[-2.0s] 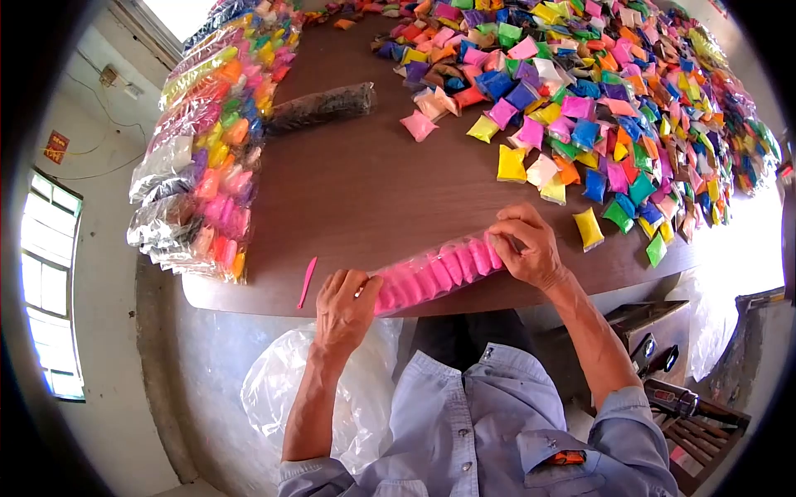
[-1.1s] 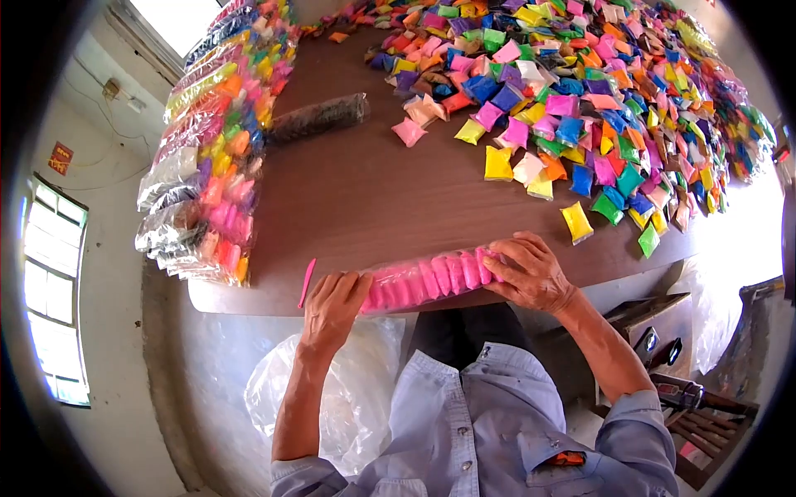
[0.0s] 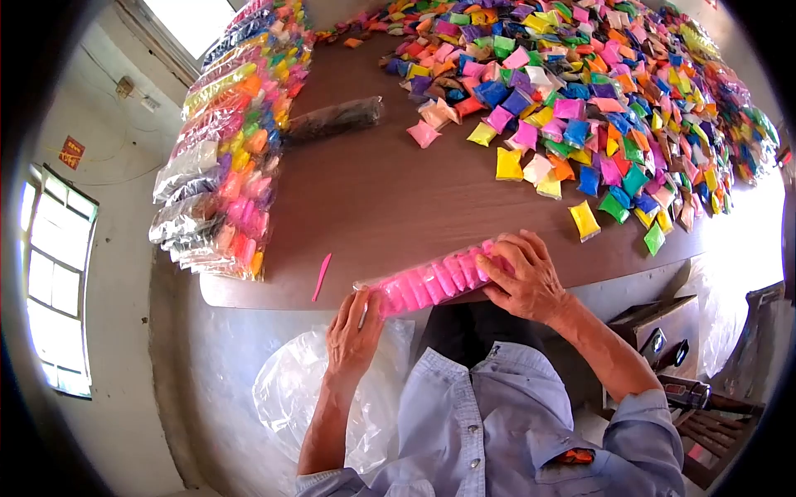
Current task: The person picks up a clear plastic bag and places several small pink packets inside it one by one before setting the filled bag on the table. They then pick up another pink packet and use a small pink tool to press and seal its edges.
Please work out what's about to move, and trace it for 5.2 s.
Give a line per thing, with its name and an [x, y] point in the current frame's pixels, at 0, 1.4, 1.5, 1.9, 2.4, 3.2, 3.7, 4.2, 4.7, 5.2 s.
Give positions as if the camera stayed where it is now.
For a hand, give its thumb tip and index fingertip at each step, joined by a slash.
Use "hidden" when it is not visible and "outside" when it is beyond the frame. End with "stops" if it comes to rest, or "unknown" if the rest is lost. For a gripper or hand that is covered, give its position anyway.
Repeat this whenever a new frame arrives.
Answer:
left hand: [378, 319]/[375, 296] [454, 308]/[449, 273] [459, 304]/[455, 268] [416, 315]/[405, 287] [367, 290]/[358, 268] [408, 315]/[391, 288] [422, 308]/[414, 281] [423, 306]/[418, 278] [402, 317]/[392, 294] [384, 317]/[378, 291]
right hand: [495, 282]/[482, 261] [488, 284]/[477, 273] [487, 284]/[478, 273] [486, 280]/[476, 269] [486, 279]/[476, 269] [486, 276]/[474, 265] [474, 283]/[455, 266] [468, 284]/[451, 271] [480, 279]/[470, 264] [479, 277]/[468, 262]

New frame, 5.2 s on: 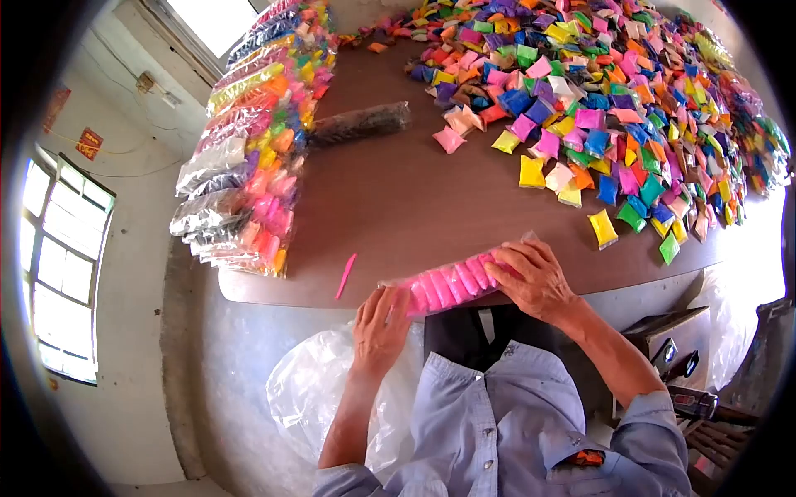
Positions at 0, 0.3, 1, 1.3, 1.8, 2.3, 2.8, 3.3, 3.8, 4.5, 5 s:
clear bag of pink packets: [458, 281] [446, 273] [434, 254] [430, 229] [386, 185] [364, 160] [356, 159] [353, 148] stops
left hand: [406, 317]/[402, 292] [403, 302]/[396, 276] [371, 231]/[365, 230] [363, 203]/[346, 197] [317, 253]/[306, 249] [307, 255]/[306, 253] stops
right hand: [502, 281]/[492, 265] [499, 261]/[490, 247] [465, 269]/[466, 252] [439, 244]/[443, 243] [370, 188]/[367, 192] [337, 162]/[334, 174] [346, 185]/[351, 177] [341, 170]/[345, 163] [359, 172]/[364, 173] [533, 260]/[534, 246] [557, 173]/[559, 162]

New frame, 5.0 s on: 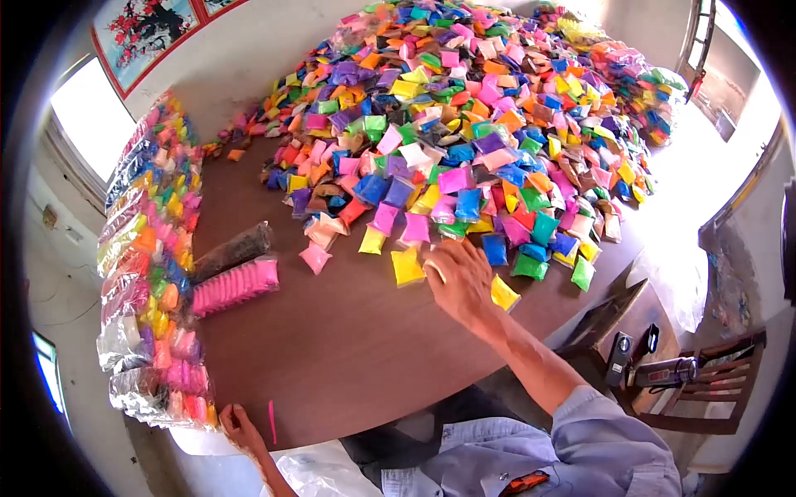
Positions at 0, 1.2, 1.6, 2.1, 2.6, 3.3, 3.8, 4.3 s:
small magenta-pink packet: [415, 229] [405, 376] [403, 389] [399, 389] [404, 399] [398, 400] [392, 391] [397, 390]
left hand: [234, 407]/[232, 406] [399, 402]/[390, 395] [404, 401]/[396, 397] [385, 390]/[391, 394] [384, 387]/[389, 398] [376, 389]/[387, 397] [381, 388]/[390, 393] [383, 391]/[390, 395]
right hand: [429, 267]/[428, 256] [420, 389]/[408, 373] [410, 395]/[398, 385] [398, 395]/[399, 389] [400, 403]/[400, 394] [398, 407]/[402, 400] [400, 395]/[396, 384] [399, 400]/[393, 389]

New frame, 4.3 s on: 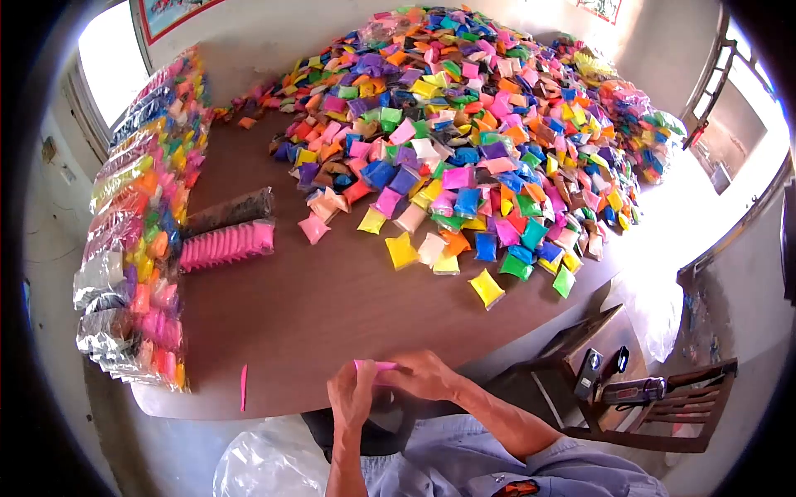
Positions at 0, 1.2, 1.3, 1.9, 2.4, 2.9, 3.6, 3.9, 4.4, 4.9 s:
small magenta-pink packet: [376, 369] [371, 362] [371, 364] [370, 357] [371, 363] [365, 360] [368, 361] [370, 360] [374, 352] [376, 351]
left hand: [366, 363]/[371, 369] [359, 359]/[361, 365] [361, 362]/[360, 368] [367, 361]/[362, 361] [362, 358]/[364, 355] [350, 359]/[350, 355] [363, 357]/[359, 354] [359, 351]/[357, 354] [362, 338]/[357, 343] [366, 336]/[362, 349]
right hand: [382, 373]/[376, 363] [378, 364]/[375, 356] [379, 368]/[375, 359] [387, 357]/[382, 351] [380, 365]/[377, 353] [384, 364]/[389, 358] [383, 361]/[381, 353] [384, 358]/[385, 352] [388, 354]/[389, 346] [391, 348]/[391, 339]

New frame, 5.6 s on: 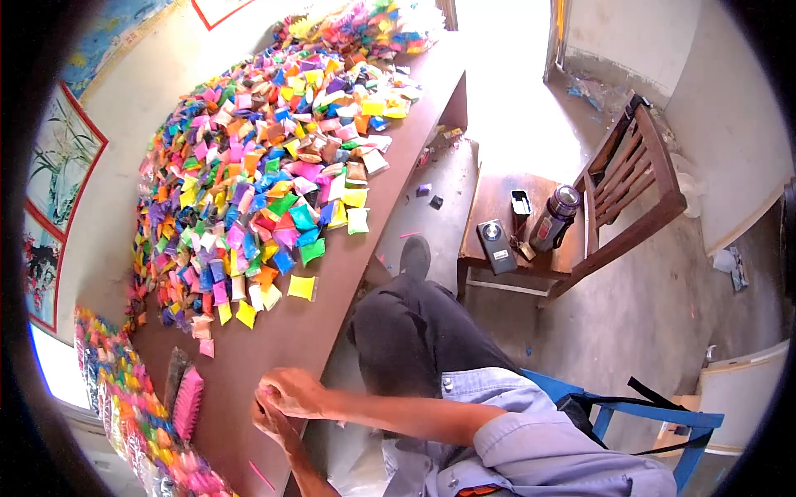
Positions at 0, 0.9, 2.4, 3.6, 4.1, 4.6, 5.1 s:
small magenta-pink packet: hidden [263, 395] [278, 385] [283, 386] [275, 381] [283, 387] [277, 383]
left hand: [260, 390]/[274, 398] [253, 393]/[268, 401] [265, 383]/[274, 383] [273, 391]/[277, 385] [284, 414]/[290, 412] [273, 392]/[276, 394] [286, 414]/[292, 416]
right hand: [268, 391]/[271, 388] [262, 380]/[267, 372] [272, 374]/[273, 366] [277, 379]/[277, 373] [271, 371]/[274, 366] [275, 379]/[275, 374] [271, 373]/[272, 368]

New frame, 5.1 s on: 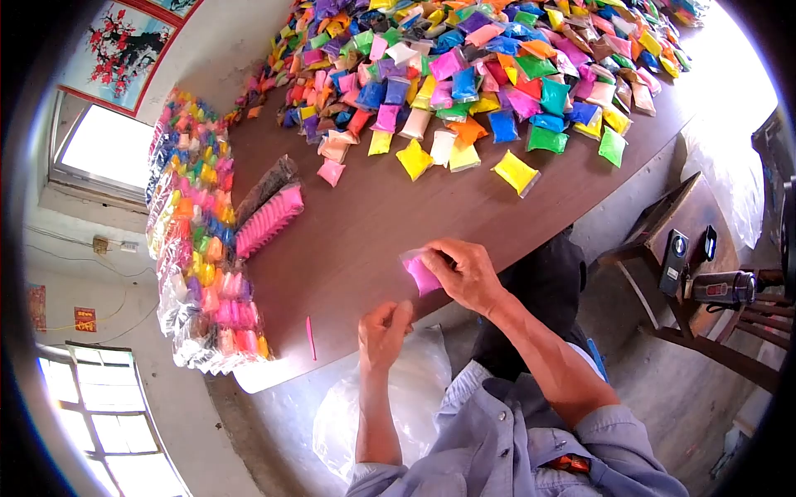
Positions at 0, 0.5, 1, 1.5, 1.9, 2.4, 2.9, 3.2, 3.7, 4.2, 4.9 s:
small magenta-pink packet: [423, 272] [413, 267] [415, 270] [415, 272] [407, 272] [414, 276] [414, 270] [413, 268] [413, 273] [414, 273] [411, 262]
left hand: [402, 305]/[404, 308] [422, 275]/[422, 275] [408, 272]/[415, 277] [399, 271]/[410, 280] [394, 274]/[401, 276] [398, 272]/[400, 273] [407, 278]/[406, 274] [402, 276]/[400, 271] [404, 278]/[404, 273] [405, 275]/[410, 274] [396, 271]/[398, 268]
right hand: [425, 257]/[426, 250] [428, 257]/[431, 254] [421, 268]/[431, 267] [419, 274]/[428, 270] [420, 277]/[417, 264] [424, 280]/[423, 273] [424, 277]/[427, 270] [424, 272]/[428, 264] [422, 274]/[424, 268] [423, 275]/[420, 259] [424, 265]/[419, 253]

